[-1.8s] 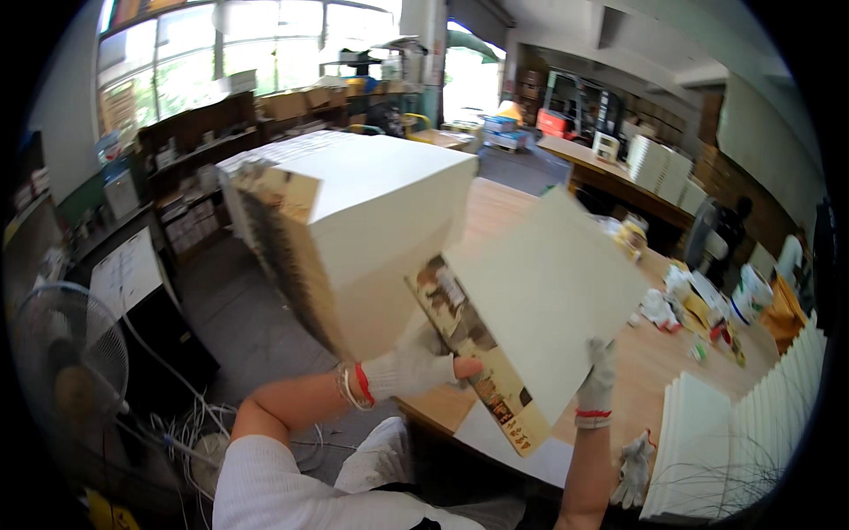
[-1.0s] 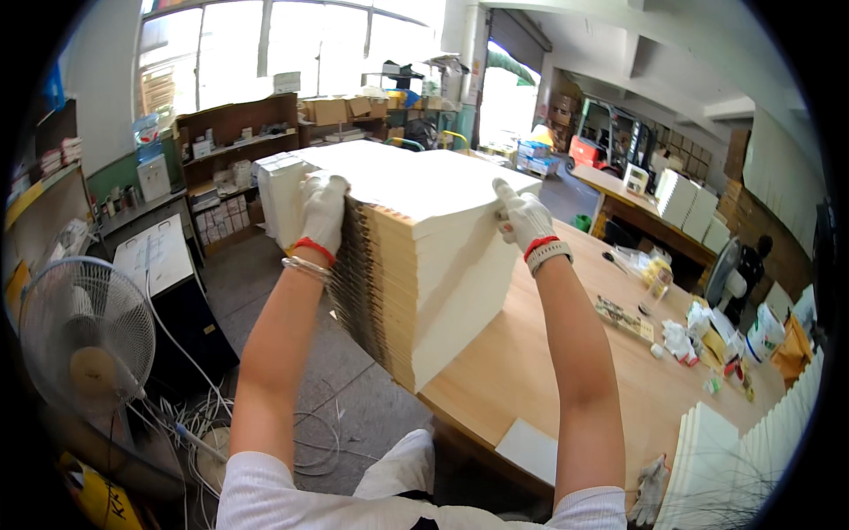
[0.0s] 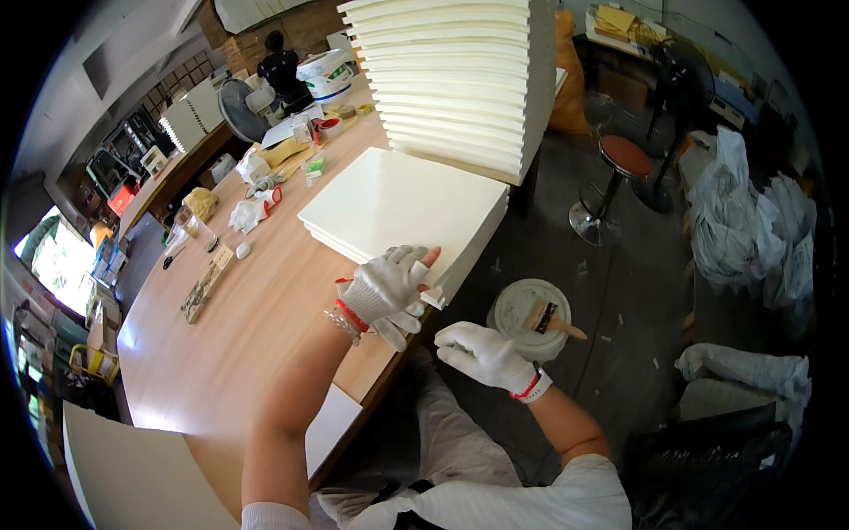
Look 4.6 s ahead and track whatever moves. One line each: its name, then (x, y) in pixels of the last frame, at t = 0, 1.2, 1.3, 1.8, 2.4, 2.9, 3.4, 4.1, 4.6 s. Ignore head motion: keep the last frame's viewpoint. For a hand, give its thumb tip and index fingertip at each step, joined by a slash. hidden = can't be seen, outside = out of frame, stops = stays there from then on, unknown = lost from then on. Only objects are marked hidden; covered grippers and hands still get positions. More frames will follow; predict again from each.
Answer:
white book block with printed spine strip: (405, 208) (400, 201) (399, 201) (395, 194) (284, 330) (266, 384) (273, 382) (262, 388) (259, 388)
left hand: (417, 285)/(434, 249) (409, 274)/(384, 220) (407, 275)/(381, 226) (376, 223)/(390, 230) (238, 370)/(246, 358) (250, 432)/(253, 429) (292, 482)/(263, 468) (305, 492)/(267, 474) (305, 492)/(268, 475)
right hand: (441, 354)/(442, 343) (501, 231)/(494, 236) (484, 249)/(472, 259) (481, 233)/(467, 244) (345, 277)/(341, 286) (305, 352)/(312, 349) (311, 354)/(320, 350) stops

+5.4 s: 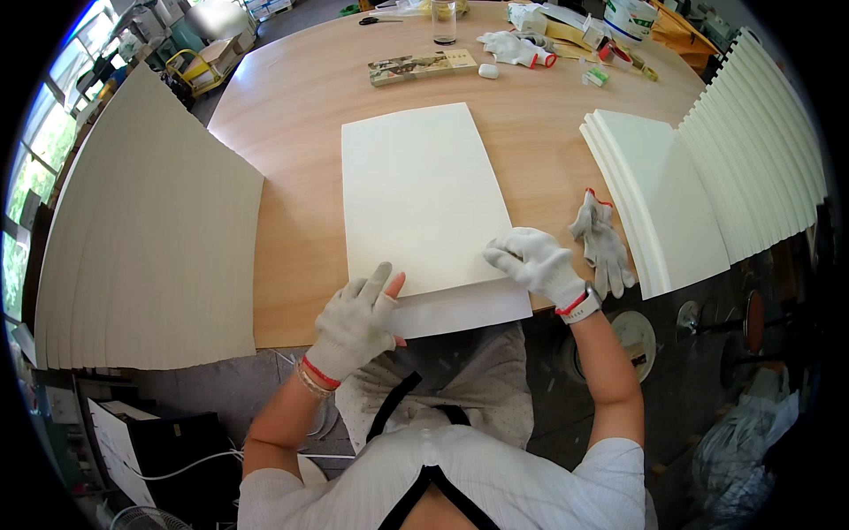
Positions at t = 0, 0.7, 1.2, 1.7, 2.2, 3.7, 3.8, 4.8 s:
white book block with printed spine strip: (423, 201) (425, 196) (427, 198) (427, 190) (431, 197) (59, 228) (59, 222) hidden
spare white work glove with red cuff: (602, 242) (602, 242) (587, 218) (337, 312) (585, 231) (602, 247) stops
left hand: (393, 338)/(396, 273) (375, 280)/(367, 280) (406, 264)/(473, 261) (399, 272)/(482, 267) (399, 265)/(467, 262) (40, 311)/(39, 314) (40, 308)/(41, 308) (487, 263)/(506, 230)
right hand: (492, 254)/(498, 250) (490, 263)/(499, 254) (582, 227)/(585, 210) (351, 321)/(352, 315) (565, 231)/(570, 218) (90, 125)/(117, 112) (88, 123)/(118, 117) (506, 234)/(497, 211)

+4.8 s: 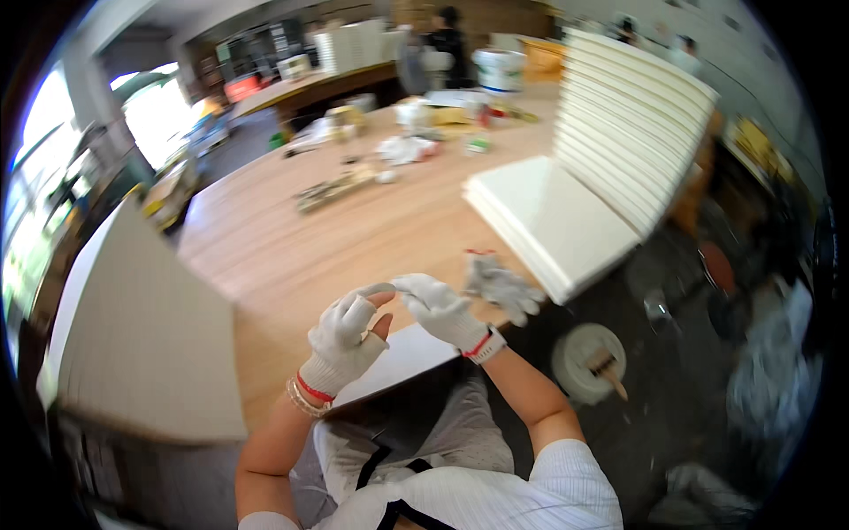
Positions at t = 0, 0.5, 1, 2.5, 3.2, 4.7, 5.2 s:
white book block with printed spine strip: (554, 219) (554, 219) (563, 217) (539, 198) (366, 295) (355, 292) (354, 290)
left hand: (388, 317)/(391, 289) (536, 245)/(560, 276) (543, 234)/(561, 261) (477, 198)/(491, 207) (314, 334)/(312, 337) (360, 407)/(343, 355) (330, 370)/(326, 367)
right hand: (409, 297)/(397, 282) (540, 333)/(539, 317) (543, 326)/(542, 321) (618, 231)/(597, 230) (417, 289)/(419, 291) (416, 325)/(415, 320) (420, 324)/(419, 320)

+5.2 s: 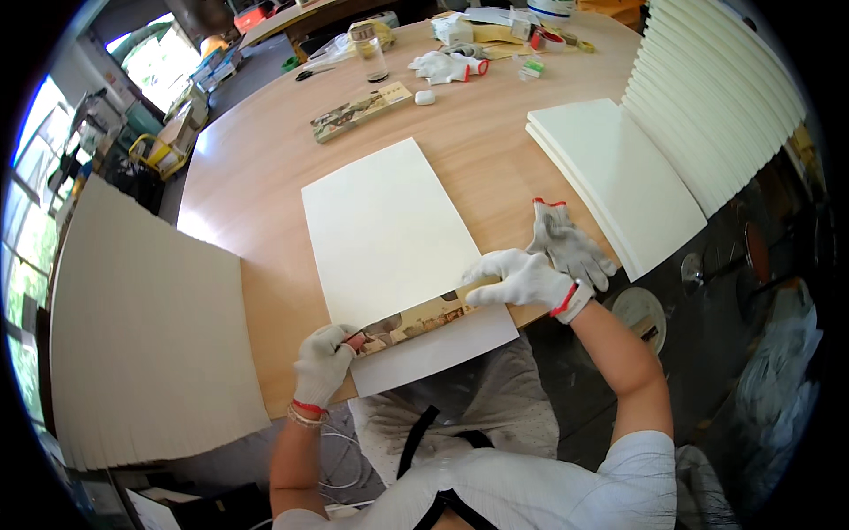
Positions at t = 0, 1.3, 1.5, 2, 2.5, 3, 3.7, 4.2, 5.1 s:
white book block with printed spine strip: (387, 242) (391, 239) (391, 239) (390, 242) (381, 248) (174, 289) (59, 326) hidden hidden
white book block with printed spine strip: (621, 179) (621, 179) (621, 179) (621, 179) (621, 179) (621, 179) (621, 179) (621, 179) (644, 187)
spare white work glove with red cuff: (568, 245) (341, 370) (342, 366) (577, 246) stops
left hand: (361, 344)/(356, 339) (389, 310)/(461, 294) (393, 308)/(462, 294) (381, 317)/(403, 278) (359, 323)/(365, 340) (179, 436)/(146, 389) (59, 406)/(60, 400) (256, 455)/(212, 457) (605, 277)/(657, 242)
right hand: (472, 292)/(469, 283) (353, 374)/(354, 366) (375, 369)/(376, 361) (478, 243)/(484, 246) (444, 198)/(437, 208) (306, 150)/(285, 129) (61, 235)/(89, 226) (444, 279)/(430, 257) (625, 316)/(615, 301)

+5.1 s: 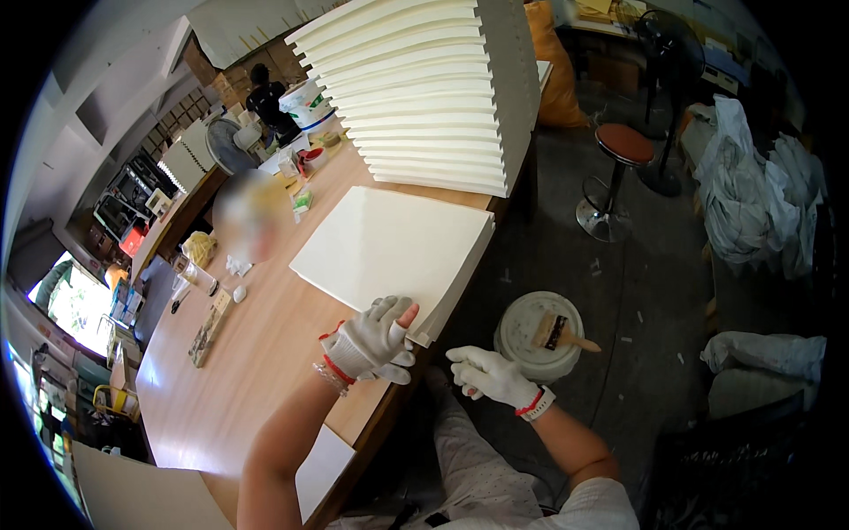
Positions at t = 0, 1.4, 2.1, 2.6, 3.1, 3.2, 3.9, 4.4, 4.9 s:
white book block with printed spine strip: (394, 252) (385, 249) (364, 234) (274, 418) (278, 418) (279, 419) (278, 421) stops
left hand: (409, 355)/(414, 300) (400, 331)/(375, 298) (305, 281)/(315, 279) (250, 459)/(253, 449) (259, 464)/(263, 462) (259, 464)/(263, 464) (241, 449)/(246, 453) (317, 522)/(277, 503) (317, 523)/(277, 503)
right hand: (457, 369)/(449, 359) (461, 300)/(456, 309) (449, 239)/(429, 249) (305, 388)/(310, 386) (309, 393)/(309, 385) (309, 393)/(308, 385) (308, 397)/(309, 387) stops

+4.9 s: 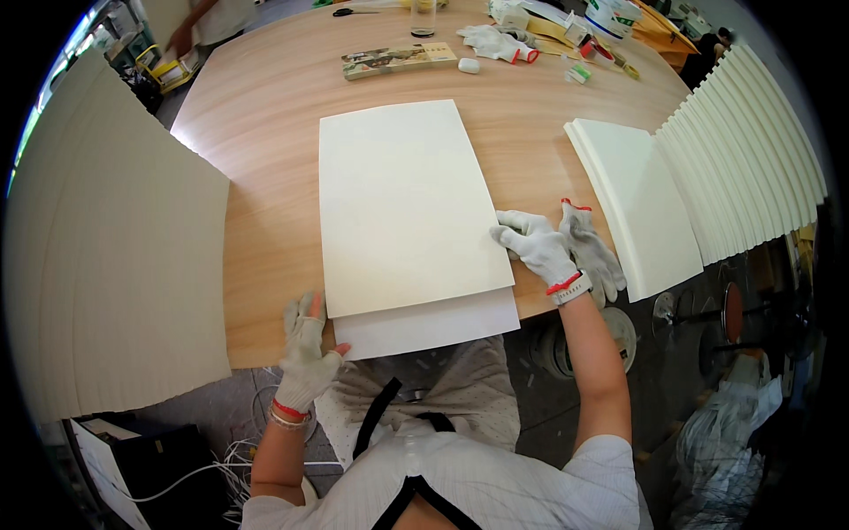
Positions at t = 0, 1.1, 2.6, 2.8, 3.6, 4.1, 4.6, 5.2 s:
white book block with printed spine strip: (409, 209) (408, 206) (404, 195) (413, 192) (406, 205) (369, 178) hidden hidden
spare white work glove with red cuff: (592, 252) (592, 252) (320, 325) (363, 312) (597, 275) stops
left hand: (340, 349)/(316, 297) (367, 340)/(377, 292) (394, 271)/(466, 273) (399, 273)/(468, 267) (382, 289)/(397, 309) (315, 278)/(319, 277) unknown
right hand: (492, 231)/(487, 222) (493, 274)/(486, 268) (328, 337)/(328, 326) (381, 329)/(384, 325) (485, 200)/(476, 215) (463, 153)/(449, 135) unknown

